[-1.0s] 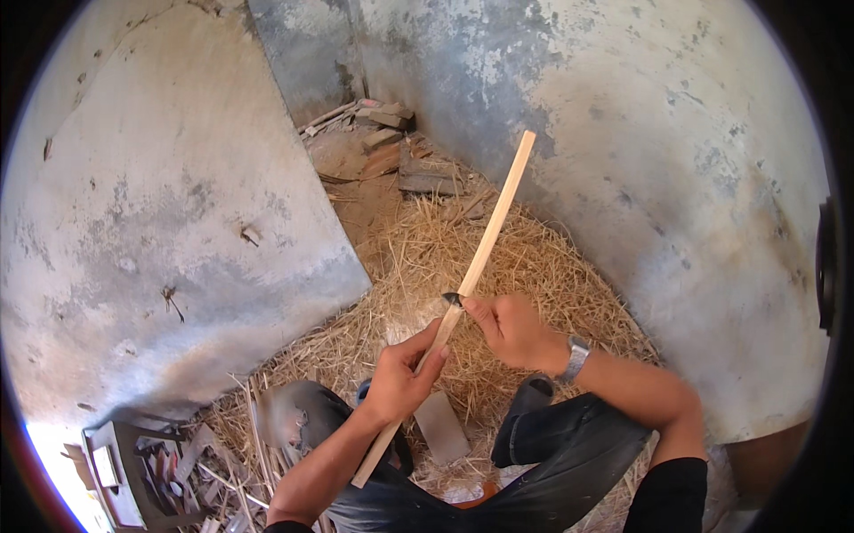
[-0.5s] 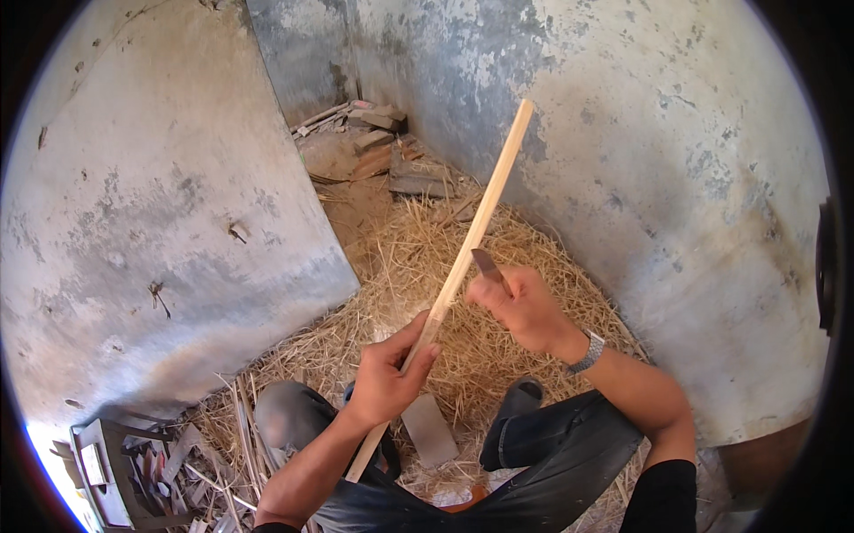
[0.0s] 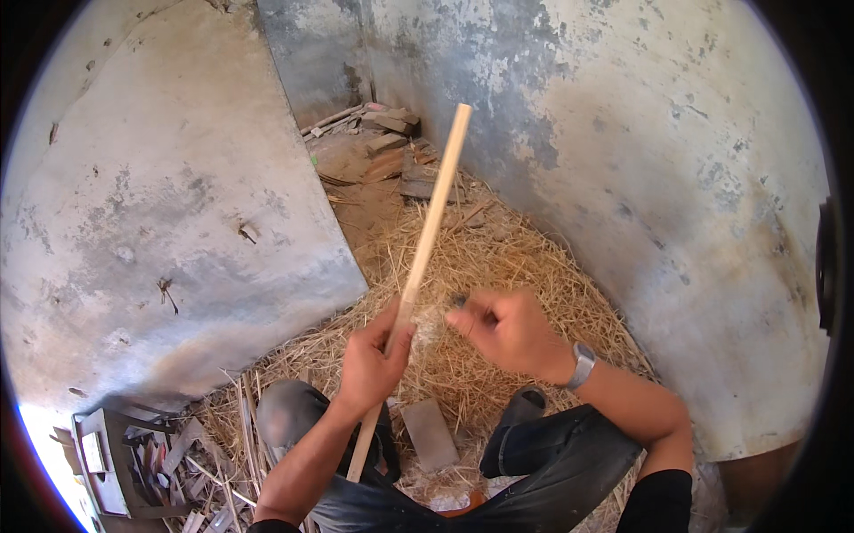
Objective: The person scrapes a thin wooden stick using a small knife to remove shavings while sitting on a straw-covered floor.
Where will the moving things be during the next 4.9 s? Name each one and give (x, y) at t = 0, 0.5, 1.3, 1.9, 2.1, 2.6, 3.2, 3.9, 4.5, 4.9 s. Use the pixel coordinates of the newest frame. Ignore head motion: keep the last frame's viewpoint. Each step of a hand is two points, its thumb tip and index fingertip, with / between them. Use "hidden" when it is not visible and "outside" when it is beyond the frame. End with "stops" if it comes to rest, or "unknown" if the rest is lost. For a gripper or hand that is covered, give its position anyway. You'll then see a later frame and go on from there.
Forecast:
thin wooden stick: (412, 289) (452, 306) (451, 312) (448, 313) (446, 310) (463, 296) (420, 299) (465, 323) (436, 314) (440, 324)
small knife: (466, 305) (449, 297) (453, 297) (461, 275) (444, 299) (471, 302) (473, 302) (516, 250) (431, 334) (446, 302)
left hand: (413, 332)/(403, 299) (443, 350)/(438, 322) (437, 346)/(450, 321) (442, 353)/(441, 319) (442, 353)/(444, 317) (443, 352)/(436, 313) (408, 323)/(421, 303) (445, 355)/(459, 329) (425, 341)/(443, 318) (432, 348)/(446, 320)
right hand: (454, 329)/(468, 325) (465, 293)/(468, 305) (473, 290)/(479, 306) (472, 283)/(469, 293) (461, 300)/(463, 318) (455, 316)/(467, 323) (451, 338)/(461, 326) (513, 243)/(507, 280) (448, 318)/(460, 340) (468, 283)/(485, 309)

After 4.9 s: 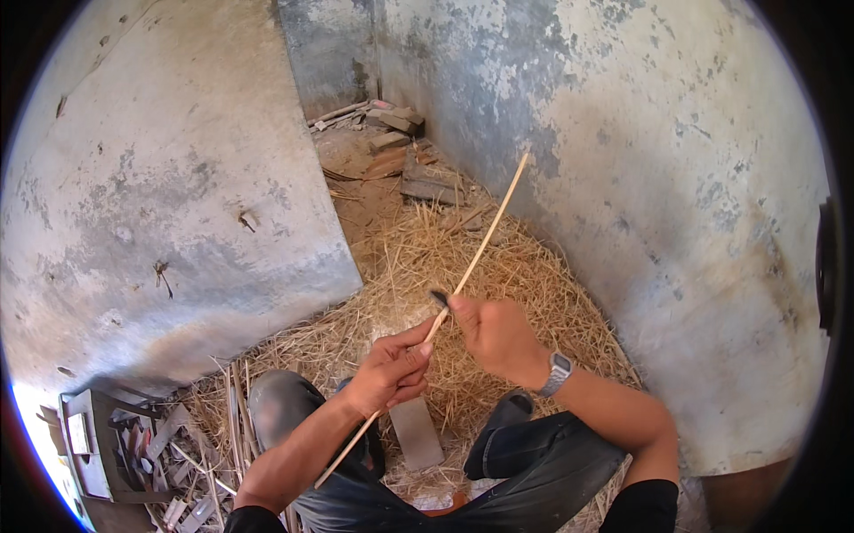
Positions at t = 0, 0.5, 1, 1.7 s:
thin wooden stick: (438, 322) (436, 310) (449, 294) (440, 290)
small knife: (444, 301) (464, 276) (443, 298) (465, 329)
left hand: (428, 345)/(444, 320) (425, 341)/(437, 311) (434, 342)/(435, 306) (437, 340)/(420, 299)
right hand: (468, 284)/(482, 311) (467, 290)/(460, 306) (448, 309)/(444, 328) (460, 342)/(476, 346)

